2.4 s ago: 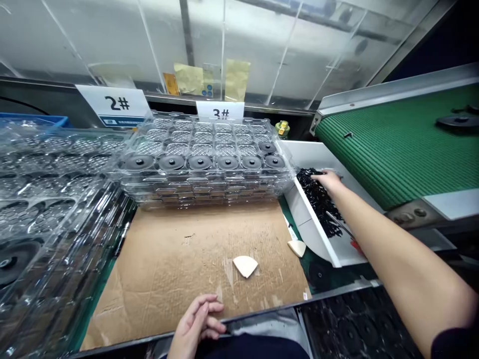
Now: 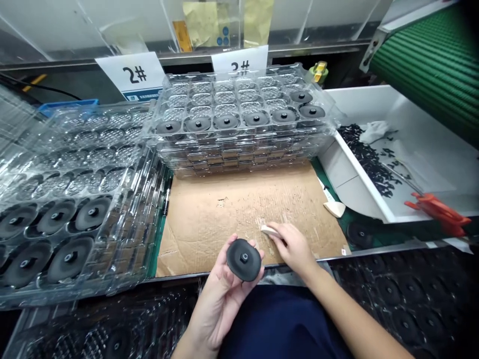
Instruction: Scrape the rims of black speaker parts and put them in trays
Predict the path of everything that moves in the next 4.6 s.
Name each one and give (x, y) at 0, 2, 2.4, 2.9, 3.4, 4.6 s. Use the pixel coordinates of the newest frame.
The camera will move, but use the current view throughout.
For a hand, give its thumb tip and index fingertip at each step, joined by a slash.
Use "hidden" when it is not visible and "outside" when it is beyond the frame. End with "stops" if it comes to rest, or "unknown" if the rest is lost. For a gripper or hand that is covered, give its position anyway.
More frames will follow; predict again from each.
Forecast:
black speaker cone disc: (244, 259) (274, 265) (256, 256) (252, 233) (270, 270) hidden
white wedge-shaped sponge: (269, 230) (263, 230) (277, 235) (236, 243) (278, 225) (272, 259)
left hand: (232, 264)/(235, 238) (265, 266)/(269, 239) (239, 259)/(252, 231) (248, 263)/(249, 237) (255, 275)/(264, 238) unknown
right hand: (274, 236)/(267, 226) (288, 241)/(268, 232) (281, 241)/(270, 228) (265, 268)/(244, 246) (295, 233)/(275, 222) (314, 269)/(286, 255)

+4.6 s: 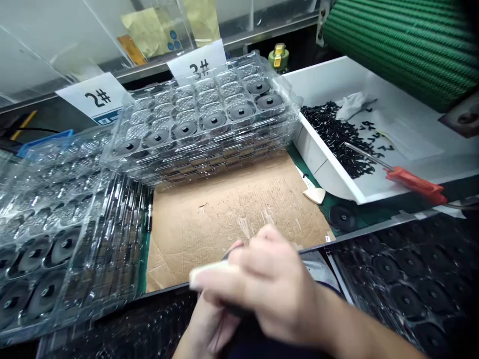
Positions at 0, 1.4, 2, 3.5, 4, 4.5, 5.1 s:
black speaker cone disc: hidden hidden (232, 280) (213, 264) (214, 274) (215, 287) (213, 270)
white wedge-shaped sponge: (208, 273) (189, 280) (233, 250) (201, 271) (185, 284) (234, 218) (189, 286)
right hand: (242, 279)/(216, 268) (213, 281)/(185, 276) (261, 257)/(241, 240) (209, 288)/(189, 266) (210, 309)/(177, 297) (243, 232)/(227, 220) (209, 306)/(185, 290)

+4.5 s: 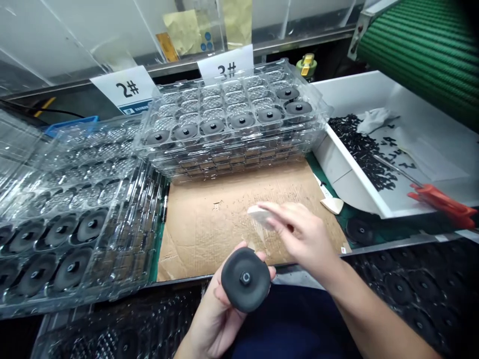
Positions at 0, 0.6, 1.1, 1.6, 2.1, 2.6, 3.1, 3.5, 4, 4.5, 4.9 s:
black speaker cone disc: (245, 279) (240, 263) (241, 278) (240, 269) (250, 279) (257, 261) (256, 259) (244, 250) (240, 270) (239, 270) (235, 280)
white wedge-shaped sponge: (260, 215) (225, 274) (265, 280) (227, 286) (284, 253) (257, 254) (283, 233) (230, 255) (290, 223) (271, 219) (271, 219)
left hand: (221, 286)/(242, 247) (232, 274)/(235, 241) (233, 294)/(237, 246) (241, 281)/(252, 256) (233, 281)/(249, 249) (241, 263)/(252, 243) (243, 263)/(252, 238) (242, 267)/(242, 235) (217, 278)/(238, 239) (245, 295)/(195, 247) (244, 305)/(212, 247)
right hand: (271, 230)/(255, 216) (249, 296)/(225, 278) (279, 292)/(252, 274) (252, 284)/(225, 283) (291, 257)/(278, 239) (282, 256)/(262, 247) (287, 245)/(276, 225) (257, 280)/(234, 260) (293, 228)/(284, 214) (275, 249)/(268, 234) (245, 293)/(239, 273)

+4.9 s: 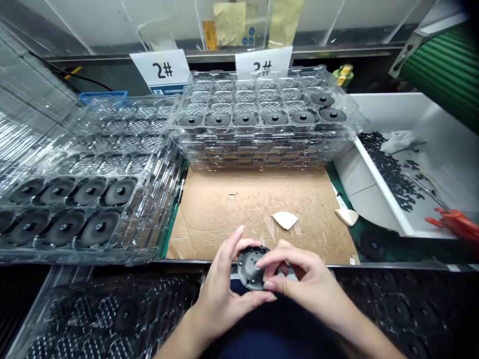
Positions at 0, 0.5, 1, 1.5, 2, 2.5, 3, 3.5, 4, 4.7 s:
black speaker cone disc: (255, 267) (249, 267) (249, 162) (297, 101) stops
black speaker cone disc: hidden hidden outside outside outside outside outside outside (283, 266) (267, 271)
left hand: (263, 291)/(242, 230) (236, 268)/(245, 274) (248, 161)/(254, 157) (302, 83)/(296, 84) unknown
right hand: (269, 278)/(263, 260) (270, 201)/(265, 202) (276, 170)/(272, 173) (276, 175)/(268, 174) (274, 171)/(270, 174) (277, 174)/(276, 177) (434, 74)/(411, 99) outside (291, 295)/(300, 240) (270, 290)/(287, 240)

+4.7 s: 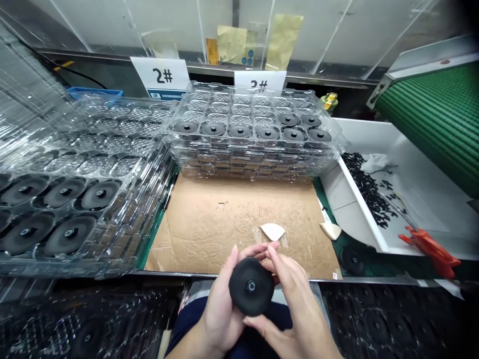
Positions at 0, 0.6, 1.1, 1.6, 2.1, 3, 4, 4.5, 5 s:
white wedge-shaped sponge: (273, 231) (273, 231) (273, 231) (273, 231) (273, 231) (271, 230) (231, 237) (271, 297) (280, 325)
black speaker cone disc: (251, 286) (241, 286) (246, 275) (247, 274) (237, 259) (245, 261) (228, 271) (247, 278) (257, 287)
left hand: (238, 248)/(268, 246) (223, 249)/(252, 250) (223, 249)/(252, 246) (245, 273)/(252, 251) (233, 255)/(242, 239) (242, 260)/(242, 238) (242, 269)/(242, 251) (251, 287)/(250, 249) (286, 301)/(294, 292)
right hand: (253, 308)/(273, 254) (228, 323)/(254, 250) (238, 300)/(265, 240) (252, 316)/(274, 245) (341, 260)/(365, 250) (271, 245)/(272, 226) (253, 271)/(236, 251) (281, 300)/(263, 289) (311, 340)/(290, 331)

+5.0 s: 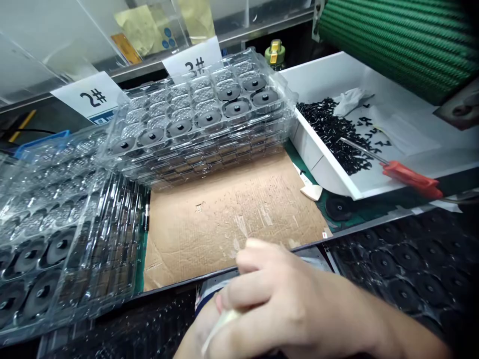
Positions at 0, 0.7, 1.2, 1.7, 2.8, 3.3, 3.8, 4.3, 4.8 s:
white wedge-shaped sponge: (219, 329) (258, 230) (254, 236) (184, 265) hidden (254, 239) (201, 297) (226, 263) (261, 252)
black speaker cone disc: (225, 283) (243, 291) (227, 284) (210, 252) (221, 276) (213, 272) (209, 268) (214, 278) (220, 284)
left hand: (240, 294)/(249, 281) (223, 291)/(247, 261) (205, 289)/(229, 252) (202, 285)/(214, 253) (202, 288)/(225, 251) (194, 283)/(214, 247) (203, 275)/(208, 242) (196, 293)/(211, 248) (193, 295)/(222, 250)
right hand: (245, 337)/(221, 335) (261, 236)/(255, 221) (255, 243)/(245, 228) (202, 295)/(181, 272) unknown

